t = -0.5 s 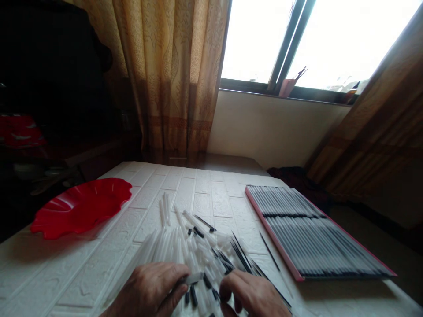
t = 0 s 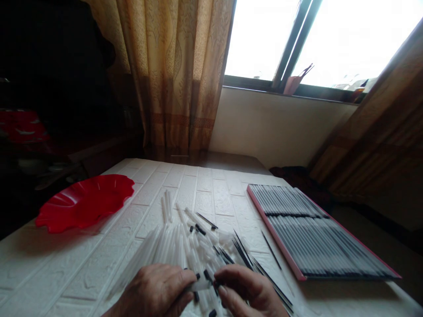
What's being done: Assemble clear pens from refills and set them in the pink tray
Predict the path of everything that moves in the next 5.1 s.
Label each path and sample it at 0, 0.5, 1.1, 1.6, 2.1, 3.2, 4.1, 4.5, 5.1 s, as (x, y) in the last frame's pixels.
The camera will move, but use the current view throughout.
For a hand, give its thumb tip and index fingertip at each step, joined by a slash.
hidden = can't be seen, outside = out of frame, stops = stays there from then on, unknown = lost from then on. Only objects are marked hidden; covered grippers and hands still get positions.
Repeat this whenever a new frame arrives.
clear pen barrel: (192, 287) (193, 290) (194, 290) (196, 294) (197, 294) (195, 292) (196, 293) (197, 294) (186, 265)
small black end cap: hidden (213, 286) (211, 288) (214, 293) (214, 291) (213, 292) (214, 294) (212, 296) (193, 301)
left hand: (188, 292)/(197, 285) (189, 293)/(197, 287) (192, 293)/(198, 287) (191, 299)/(196, 294) (191, 295)/(196, 291) (192, 295)/(197, 290) (193, 295)/(197, 290) (192, 295)/(196, 292) (182, 282)/(192, 264)

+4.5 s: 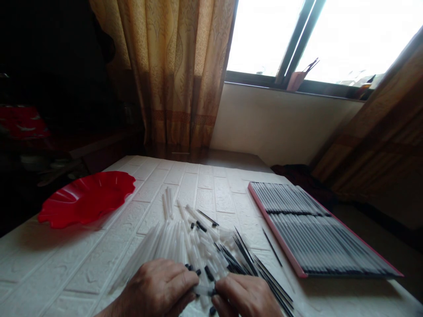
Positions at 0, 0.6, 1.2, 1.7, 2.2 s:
clear pen barrel: (198, 289) (188, 261) (194, 255) (197, 262) (200, 269)
small black end cap: (213, 291) (194, 296) hidden hidden hidden
left hand: (194, 290)/(197, 287) (183, 277)/(193, 260) (184, 268)/(194, 260) (186, 269)/(201, 263) (188, 271)/(204, 266)
right hand: (214, 291)/(219, 306) (238, 259)/(229, 255) (230, 259)/(220, 254) (239, 257)/(231, 255) (233, 267)/(222, 264)

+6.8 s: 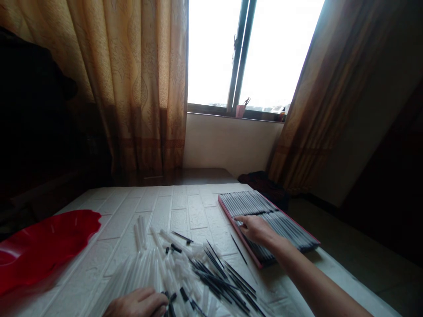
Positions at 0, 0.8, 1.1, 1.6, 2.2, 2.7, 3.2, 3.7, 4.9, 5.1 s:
clear pen barrel: (171, 240) (171, 240) (171, 240) (169, 240) (155, 246) (150, 284) (136, 299) (149, 280) (159, 282) (157, 280)
black pen refill: (182, 237) (182, 237) (182, 237) (182, 237) (182, 237) (182, 237) (182, 237) (182, 237) (195, 252) (199, 249)
right hand: (237, 226)/(235, 220) (224, 238)/(219, 241) (194, 268)/(192, 279) (180, 241)/(183, 238) (171, 258)/(169, 265) outside (191, 316)/outside (193, 238)/(194, 237) (209, 240)/(208, 246) (213, 237)/(212, 243)

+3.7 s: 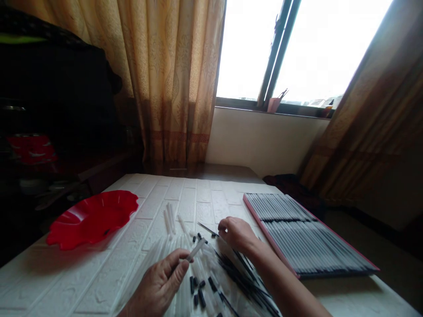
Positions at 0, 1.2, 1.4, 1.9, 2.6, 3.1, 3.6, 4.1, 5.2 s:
clear pen barrel: (186, 262) (195, 266) (193, 264) (195, 262) (191, 264) (196, 267) (201, 268) stops
black pen refill: (208, 229) (230, 246) (234, 243) (198, 261) hidden hidden hidden hidden hidden
small black end cap: (213, 236) (213, 236) (213, 236) (213, 236) (216, 244) (219, 252) (219, 262) (218, 260) (218, 266)
left hand: (188, 262)/(193, 266) (192, 273)/(196, 267) (190, 269)/(196, 263) (191, 270)/(197, 269) (190, 271)/(195, 270) (193, 275)/(199, 273) (193, 278)/(199, 278) (193, 278)/(203, 274) (195, 280)/(203, 277)
right hand: (219, 232)/(220, 231) (243, 237)/(241, 243) (248, 235)/(245, 241) (223, 238)/(213, 229) (219, 236)/(216, 238) (221, 255)/(217, 257) (221, 267)/(215, 266) (220, 262)/(213, 263) (219, 261)/(217, 273)

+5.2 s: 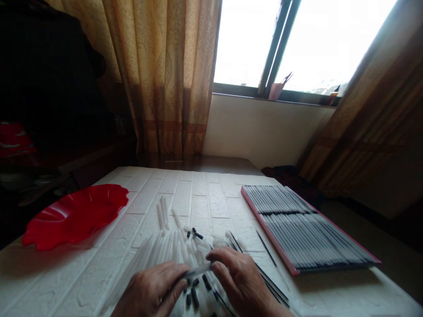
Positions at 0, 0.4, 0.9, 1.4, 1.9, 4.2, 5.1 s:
right hand: (212, 260)/(210, 272) (213, 264)/(218, 281) (212, 263)/(216, 279) (214, 261)/(219, 277) (212, 264)/(207, 263) (304, 244)/(300, 247) (294, 244)/(286, 243)

